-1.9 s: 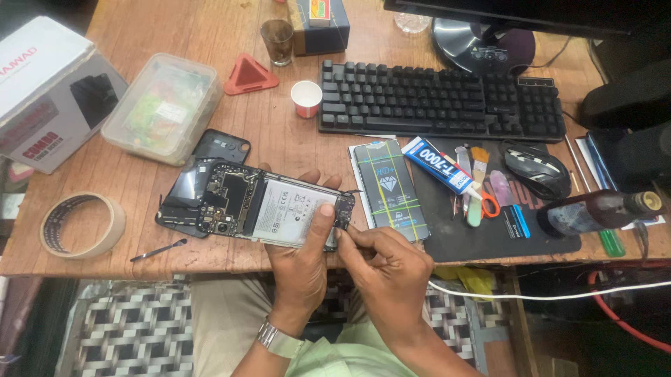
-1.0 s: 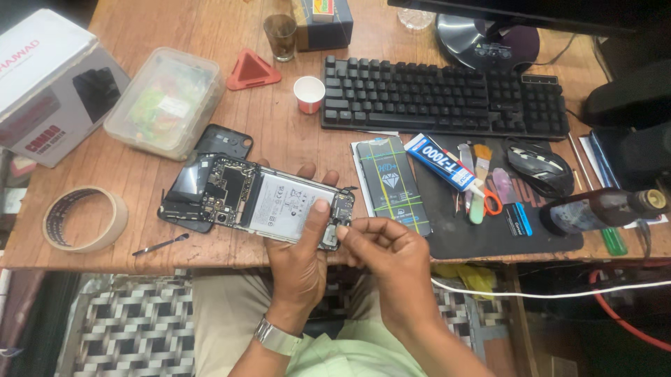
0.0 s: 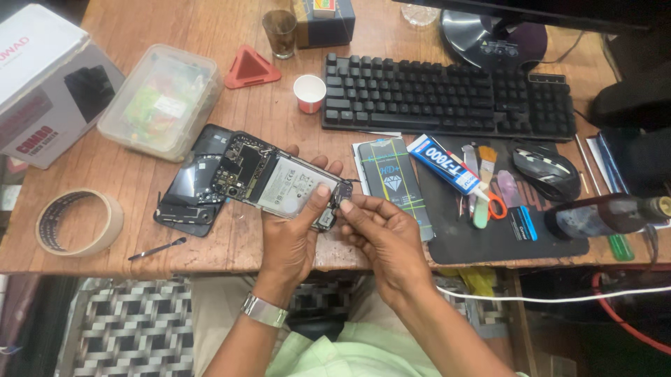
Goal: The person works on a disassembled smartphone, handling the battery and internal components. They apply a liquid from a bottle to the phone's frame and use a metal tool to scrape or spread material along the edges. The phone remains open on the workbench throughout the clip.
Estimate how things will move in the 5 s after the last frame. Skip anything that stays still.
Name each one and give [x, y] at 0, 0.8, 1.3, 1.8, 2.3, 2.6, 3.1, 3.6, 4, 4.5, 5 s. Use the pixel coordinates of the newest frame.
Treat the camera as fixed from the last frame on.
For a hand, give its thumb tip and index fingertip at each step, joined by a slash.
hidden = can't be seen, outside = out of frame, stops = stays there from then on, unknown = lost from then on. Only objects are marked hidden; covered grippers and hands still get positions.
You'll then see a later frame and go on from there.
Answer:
small phone circuit board: [342, 195] [343, 196] [342, 196] [343, 195] [343, 195] [343, 191] [351, 182] [356, 180] [357, 184] [366, 186] [363, 197]
left hand: [326, 190]/[295, 148] [323, 188]/[298, 150] [323, 188]/[296, 150] [323, 188]/[296, 149] [323, 189]/[296, 150] [319, 187]/[299, 152] [318, 193]/[316, 163] [318, 196]/[306, 156] stops
right hand: [349, 207]/[348, 203] [345, 211]/[350, 208] [341, 209]/[348, 209] [342, 210]/[349, 211] [348, 208]/[356, 193] [355, 201]/[349, 189] [366, 178]/[367, 169] [370, 172]/[367, 164] [371, 184]/[373, 171] [380, 187]/[386, 178] [376, 197]/[380, 188]

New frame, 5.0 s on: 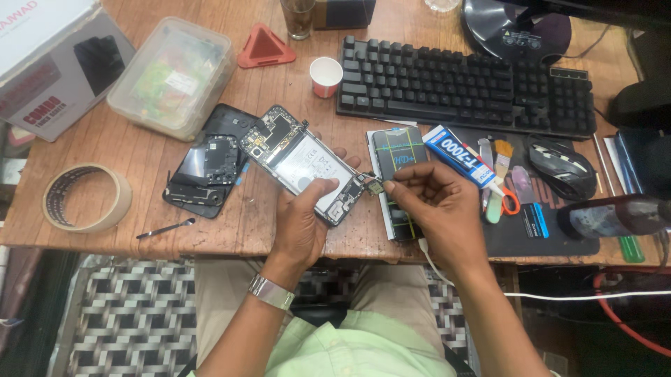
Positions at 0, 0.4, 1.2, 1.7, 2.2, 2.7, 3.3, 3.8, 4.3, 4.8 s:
small phone circuit board: [375, 186] [368, 191] [373, 182] [368, 156] [355, 169] stops
left hand: [332, 183]/[322, 142] [334, 181]/[318, 137] [331, 174]/[330, 145] [323, 168]/[312, 141] [322, 169]/[304, 125] [320, 168]/[298, 127] [320, 168]/[295, 126] [319, 170]/[295, 126] [318, 170]/[293, 124] [315, 168]/[290, 123]
right hand: [390, 188]/[394, 178] [371, 207]/[377, 202] [374, 211]/[378, 205] [377, 179]/[377, 169] [374, 192]/[365, 175] [357, 206]/[358, 193] [356, 205]/[356, 194] [355, 204]/[357, 193] [356, 204]/[358, 191] [347, 215]/[352, 183]

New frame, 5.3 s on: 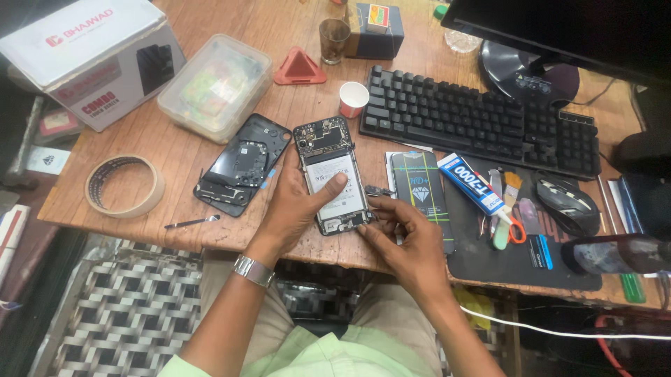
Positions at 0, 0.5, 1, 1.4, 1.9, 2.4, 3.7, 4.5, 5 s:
opened smartphone frame with battery: [331, 176] [336, 169] [335, 180] [339, 182] [341, 175] [341, 175] [344, 178] [345, 176] [346, 182]
left hand: [345, 178]/[327, 140] [368, 169]/[312, 129] [347, 180]/[324, 122] [348, 196]/[333, 122] [350, 190]/[337, 118] [350, 190]/[338, 118] [357, 189]/[336, 126] [364, 200]/[333, 123] [366, 211]/[337, 121]
right hand: [364, 230]/[373, 201] [369, 241]/[376, 211] [390, 213]/[388, 190] [341, 146]/[336, 132] [345, 147]/[341, 139] [346, 155]/[344, 143] [361, 158]/[342, 136] [360, 180]/[353, 134] [353, 142]/[356, 98]

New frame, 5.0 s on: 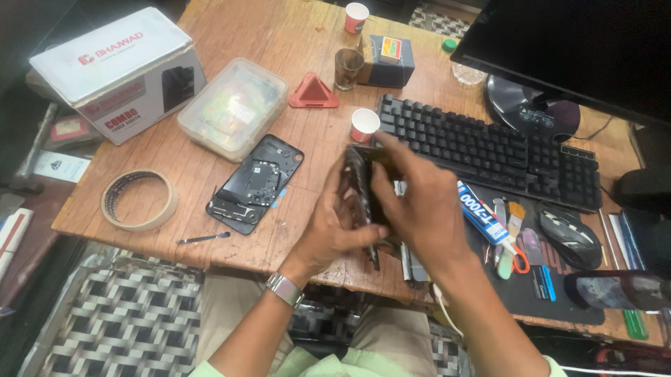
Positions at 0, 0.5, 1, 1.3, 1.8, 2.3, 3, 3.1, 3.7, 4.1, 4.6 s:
opened smartphone frame with battery: [362, 204] [360, 203] [357, 202] [337, 194] [317, 199] [320, 202] [337, 208] [335, 208] [333, 204] [338, 187] [334, 189]
yellow-backed phone display panel: [383, 197] [383, 196] [418, 179] [411, 199] [373, 220] [380, 216] stops
small phone circuit board: hidden hidden hidden hidden hidden [335, 241] [347, 249] [350, 248] [373, 247] [382, 241] [364, 239]
left hand: [381, 233]/[354, 145] [380, 227]/[350, 148] [377, 218]/[347, 148] [352, 206]/[323, 151] [316, 204]/[324, 153] [268, 159]/[343, 148] [284, 160]/[367, 153] [284, 162]/[365, 154] [309, 169]/[327, 159] [343, 199]/[324, 152] [332, 199]/[310, 155]
right hand: [372, 167]/[376, 127] [376, 164]/[379, 135] [438, 147]/[445, 134] [425, 160]/[425, 147] [373, 183]/[378, 159] [361, 242]/[358, 215] [350, 249]/[354, 240] [352, 246]/[356, 236] [383, 245]/[379, 235] [395, 246]/[396, 233] [376, 240]/[379, 233]

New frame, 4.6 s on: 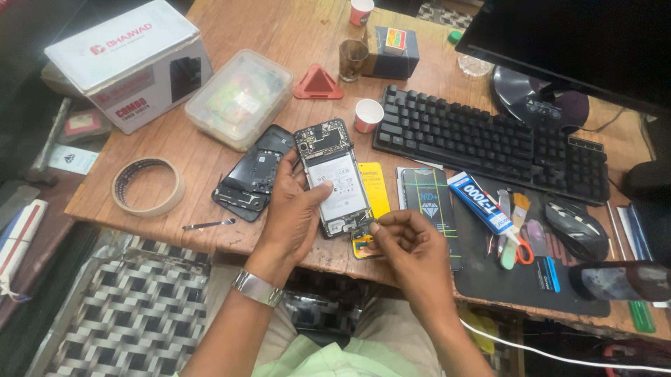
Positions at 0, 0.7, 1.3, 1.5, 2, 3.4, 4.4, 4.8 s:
opened smartphone frame with battery: [333, 178] [333, 177] [281, 175] [285, 187] [297, 200] [303, 212] [329, 207] [329, 207]
yellow-backed phone display panel: [374, 202] [374, 202] [353, 201] [352, 206] [340, 207] [345, 180] [246, 84] [246, 90]
small phone circuit board: [363, 227] [360, 220] [311, 221] [311, 233] [313, 251] hidden hidden hidden
left hand: [331, 188]/[309, 144] [319, 171]/[314, 153] [268, 173]/[260, 154] [271, 182]/[263, 162] [286, 192]/[278, 173] [292, 200]/[280, 175] [322, 193]/[310, 160] [322, 193]/[311, 160]
right hand: [375, 228]/[377, 222] [376, 225]/[384, 221] [339, 237]/[384, 189] [346, 229]/[383, 194] [338, 228]/[366, 190] [354, 210]/[351, 158] [232, 65]/[255, 68] [225, 85]/[231, 71]

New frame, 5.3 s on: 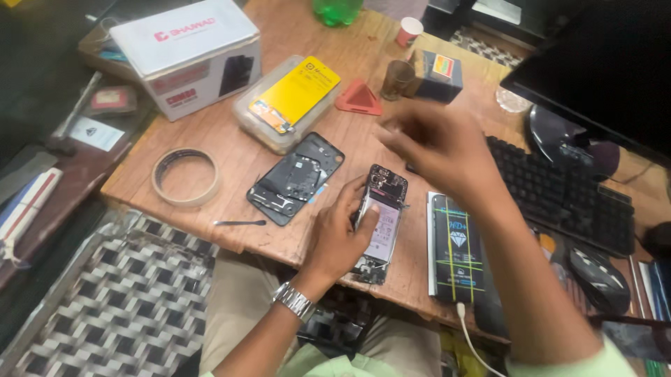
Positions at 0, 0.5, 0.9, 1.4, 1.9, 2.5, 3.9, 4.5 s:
opened smartphone frame with battery: [379, 224] [399, 208] [402, 212] [396, 208] [393, 208] [395, 207] [394, 212] [394, 213]
left hand: [378, 207]/[369, 170] [387, 199]/[384, 177] [394, 204]/[402, 188] [379, 198]/[408, 190] [366, 189]/[411, 189] [363, 188]/[413, 193] [366, 192]/[418, 199] [393, 208]/[397, 187]
right hand: [386, 140]/[393, 135] [413, 282]/[409, 258] [401, 279]/[410, 254] [419, 270]/[423, 248] [418, 269]/[426, 239] [405, 269]/[418, 230] [411, 266]/[417, 235] [433, 285]/[450, 252]

